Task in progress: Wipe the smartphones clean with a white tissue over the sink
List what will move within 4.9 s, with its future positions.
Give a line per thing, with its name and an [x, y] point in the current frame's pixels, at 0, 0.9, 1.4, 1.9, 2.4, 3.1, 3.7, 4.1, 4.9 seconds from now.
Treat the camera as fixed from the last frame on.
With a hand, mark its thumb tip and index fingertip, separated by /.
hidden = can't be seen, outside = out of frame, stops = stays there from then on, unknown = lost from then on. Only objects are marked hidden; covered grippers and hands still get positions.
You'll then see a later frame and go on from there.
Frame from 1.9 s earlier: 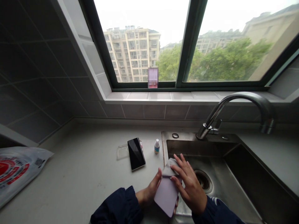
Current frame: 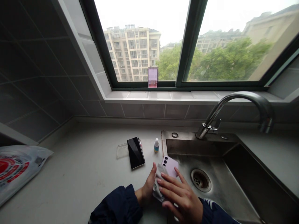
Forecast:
lilac smartphone: [165, 180] [166, 188] [167, 188] [168, 193] [166, 187] [152, 181] [116, 156] [118, 152] [123, 150]
white tissue: [160, 182] [168, 166] [170, 167] [169, 167] [171, 168] [173, 167] [170, 170] stops
left hand: [156, 161]/[175, 172] [157, 165]/[179, 182] [157, 166]/[179, 187] [161, 169]/[183, 192] [157, 165]/[180, 184] [147, 166]/[162, 175] [119, 154]/[120, 153] [119, 149]/[119, 150] [120, 148]/[119, 149]
right hand: [165, 203]/[159, 189] [175, 177]/[171, 162] [178, 169]/[174, 163] [178, 171]/[172, 161] [180, 168]/[175, 162] [179, 167]/[176, 164] [177, 169]/[174, 166] stops

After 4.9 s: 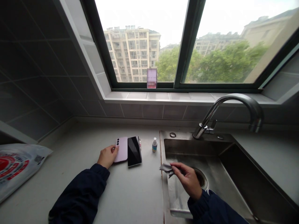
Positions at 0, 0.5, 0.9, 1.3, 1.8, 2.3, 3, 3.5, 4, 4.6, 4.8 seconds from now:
white smartphone with black screen: [135, 151] [135, 151] [135, 151] [135, 150] [131, 146] [128, 157] [168, 167] [168, 177] [160, 175] [160, 172] [159, 172]
white tissue: [167, 169] [167, 168] [167, 169] [167, 169] [167, 169] [170, 175] [181, 183] [183, 185] [176, 179] [177, 167] [176, 168]
left hand: [119, 147]/[118, 148] [133, 169]/[136, 153] [136, 166]/[140, 150] [134, 167]/[143, 153] [129, 156]/[137, 147] [127, 159]/[123, 154] [156, 158]/[161, 156] [161, 166]/[174, 170] [157, 159]/[173, 167] [156, 157]/[171, 172] [156, 158]/[171, 172]
right hand: [173, 167]/[170, 164] [173, 167]/[170, 164] [173, 167]/[170, 164] [173, 167]/[170, 164] [173, 167]/[170, 165] [172, 167]/[170, 165] [180, 160]/[173, 163] [178, 162]/[175, 170] [174, 162]/[173, 171] [179, 164]/[175, 157] [175, 163]/[173, 158]

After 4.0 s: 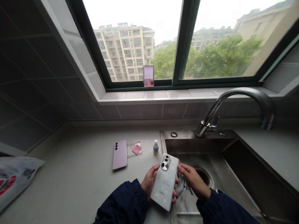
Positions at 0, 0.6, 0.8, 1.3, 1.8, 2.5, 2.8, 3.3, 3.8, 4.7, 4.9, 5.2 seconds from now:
white tissue: [182, 184] [182, 170] [181, 171] [181, 166] [183, 167] [185, 158] [173, 162] [166, 171] [170, 162] [162, 184] [162, 188] [168, 171]
left hand: [160, 163]/[177, 171] [158, 161]/[176, 177] [158, 162]/[176, 176] [158, 162]/[176, 177] [158, 162]/[175, 173] [160, 165]/[177, 178] [161, 165]/[177, 176] [160, 162]/[174, 166] [161, 164]/[172, 164] [156, 158]/[173, 166] [154, 158]/[173, 168] [157, 159]/[173, 162]
right hand: [178, 165]/[178, 175] [184, 167]/[179, 159] [179, 166]/[177, 160] [180, 163]/[179, 158] [185, 159]/[184, 156] [191, 156]/[190, 153] [181, 174]/[180, 170] [173, 185]/[166, 172] [171, 183]/[168, 163] [168, 207]/[160, 185] [168, 213]/[158, 192] [172, 186]/[166, 170]

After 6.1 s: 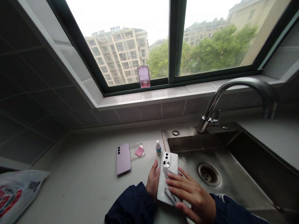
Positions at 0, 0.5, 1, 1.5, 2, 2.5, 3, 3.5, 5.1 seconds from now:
white smartphone with black screen: [168, 179] [168, 178] [168, 180] [168, 181] [168, 181] [168, 184] [169, 184] [170, 187] [169, 190]
white tissue: [170, 188] [169, 185] [172, 170] [173, 166] stops
left hand: [158, 159]/[177, 164] [159, 159]/[175, 159] [160, 160]/[175, 161] [160, 159]/[175, 161] [159, 160]/[177, 161] [161, 160]/[180, 164] [161, 160]/[181, 166] [162, 162]/[186, 173] [162, 162]/[181, 166]
right hand: [177, 202]/[168, 188] [176, 191]/[168, 174] [180, 183]/[173, 168] [180, 184]/[170, 172] [180, 181]/[171, 167] [180, 178]/[173, 163] [181, 179]/[173, 163] [181, 177]/[174, 161] [180, 179]/[173, 164]

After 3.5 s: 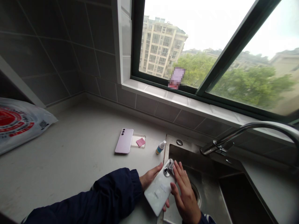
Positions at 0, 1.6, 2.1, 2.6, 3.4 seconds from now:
white smartphone with black screen: [161, 187] [161, 190] [162, 186] [163, 183] [161, 194]
white tissue: [171, 168] [170, 168] [158, 178] [155, 186] [171, 174]
left hand: [162, 162]/[180, 183] [164, 162]/[178, 174] [159, 158]/[173, 171] [157, 157]/[174, 175] [160, 162]/[178, 182]
right hand: [173, 183]/[173, 167] [171, 185]/[171, 169] [161, 199]/[158, 180] [156, 209]/[153, 187] [172, 187]/[172, 170]

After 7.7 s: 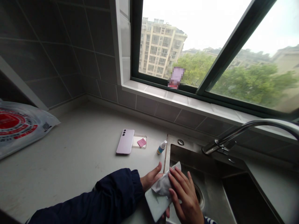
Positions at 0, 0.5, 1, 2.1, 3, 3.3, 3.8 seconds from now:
left hand: [161, 161]/[180, 177] [162, 162]/[179, 184] [162, 163]/[179, 185] stops
right hand: [172, 190]/[168, 175] [176, 185]/[174, 172] [175, 185]/[174, 173] [174, 184]/[171, 176] [174, 186]/[170, 178] [173, 189]/[169, 181] [175, 186]/[172, 177]

